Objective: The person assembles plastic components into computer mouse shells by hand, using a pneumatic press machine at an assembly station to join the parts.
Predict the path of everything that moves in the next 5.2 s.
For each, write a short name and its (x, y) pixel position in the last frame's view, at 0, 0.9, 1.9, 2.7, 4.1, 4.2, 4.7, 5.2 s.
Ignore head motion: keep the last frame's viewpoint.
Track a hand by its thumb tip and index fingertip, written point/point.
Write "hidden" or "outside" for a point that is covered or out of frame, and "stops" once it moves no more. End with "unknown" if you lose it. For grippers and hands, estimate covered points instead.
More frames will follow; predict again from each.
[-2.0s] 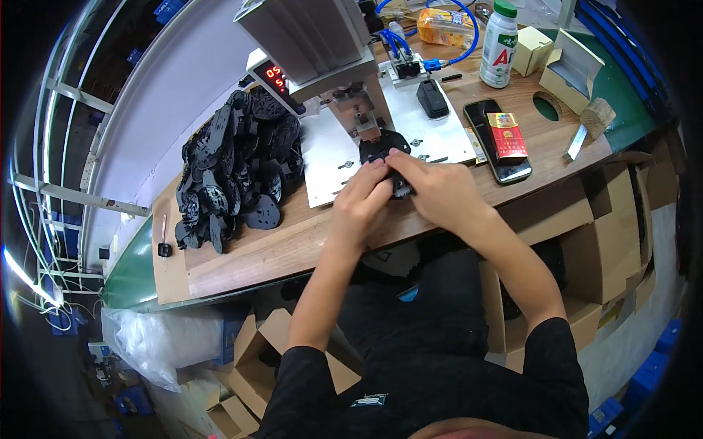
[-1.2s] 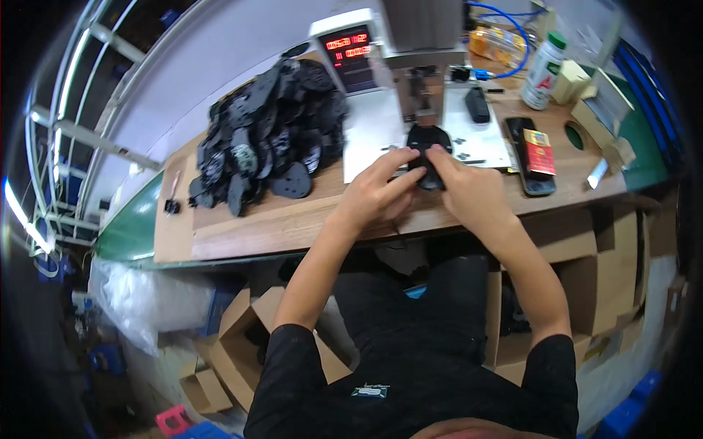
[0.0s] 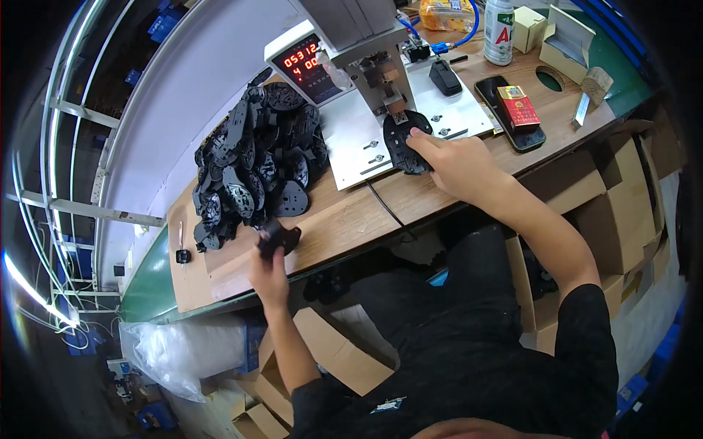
black plastic mouse base plate: (409, 142) (436, 145) (492, 290) (502, 291) (497, 285) (500, 286) (493, 283) (475, 264)
black plastic mouse base plate: (278, 238) (368, 198) (410, 141) (409, 143) (409, 143) (409, 143) (409, 143) (449, 181)
left hand: (275, 249)/(264, 237) (348, 214)/(360, 200) (394, 165)/(411, 145) (447, 268)/(450, 259) (485, 278)/(488, 274) (489, 277)/(493, 274) (483, 273)/(487, 269) (468, 265)/(470, 258)
right hand: (432, 163)/(422, 145) (451, 161)/(447, 142) (497, 279)/(499, 274) (503, 278)/(505, 274) (457, 0)/(451, 0) outside (493, 58)/(485, 57) (465, 191)/(450, 172)

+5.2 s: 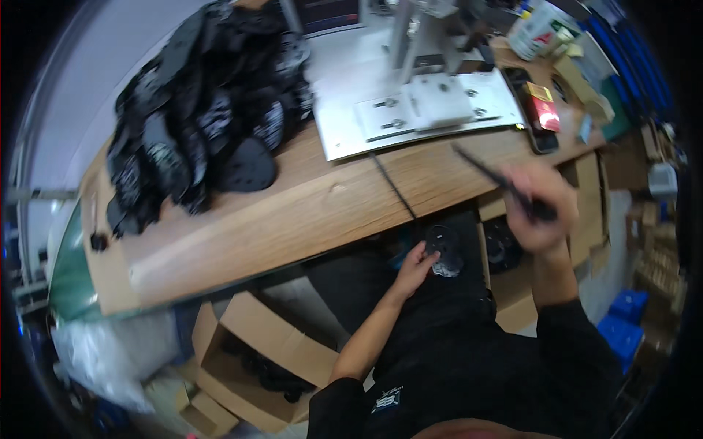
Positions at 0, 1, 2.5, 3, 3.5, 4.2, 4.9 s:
black plastic mouse base plate: hidden hidden (163, 160) (424, 327) (462, 118) (449, 108) (463, 106)
black plastic mouse base plate: hidden hidden hidden hidden (271, 231) (309, 198) (331, 209)
left hand: (437, 252)/(438, 244) (196, 154)/(174, 158) (160, 190)/(145, 172) (394, 304)/(416, 286) (277, 245)/(272, 236) (327, 227)/(324, 207) (367, 232)/(340, 195)
right hand: (502, 192)/(502, 170) (492, 259)/(488, 257) (492, 239)/(488, 233) (467, 315)/(454, 322) (487, 152)/(481, 120) (457, 138)/(448, 113) (474, 135)/(455, 107)

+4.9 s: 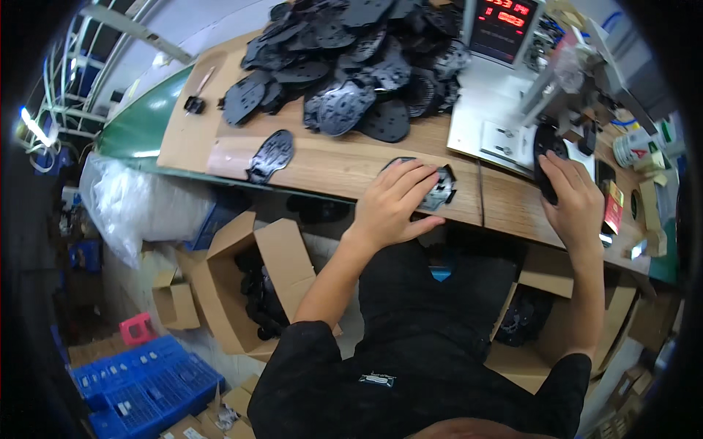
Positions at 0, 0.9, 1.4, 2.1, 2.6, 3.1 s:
black plastic mouse base plate: (549, 161) (532, 157) (533, 154) (529, 156) (579, 268) (535, 318)
black plastic mouse base plate: (421, 184) (423, 183) (414, 175) (395, 175) (535, 162) (526, 156)
left hand: (436, 218)/(433, 178) (415, 214)/(428, 193) (401, 192)/(413, 179) (388, 182)/(389, 171) (511, 173)/(536, 170) (499, 163)/(530, 161)
right hand: (547, 187)/(544, 158) (526, 189)/(528, 156) (527, 184)/(530, 153) (523, 184)/(527, 155) (577, 279)/(583, 263) (527, 321)/(536, 313)

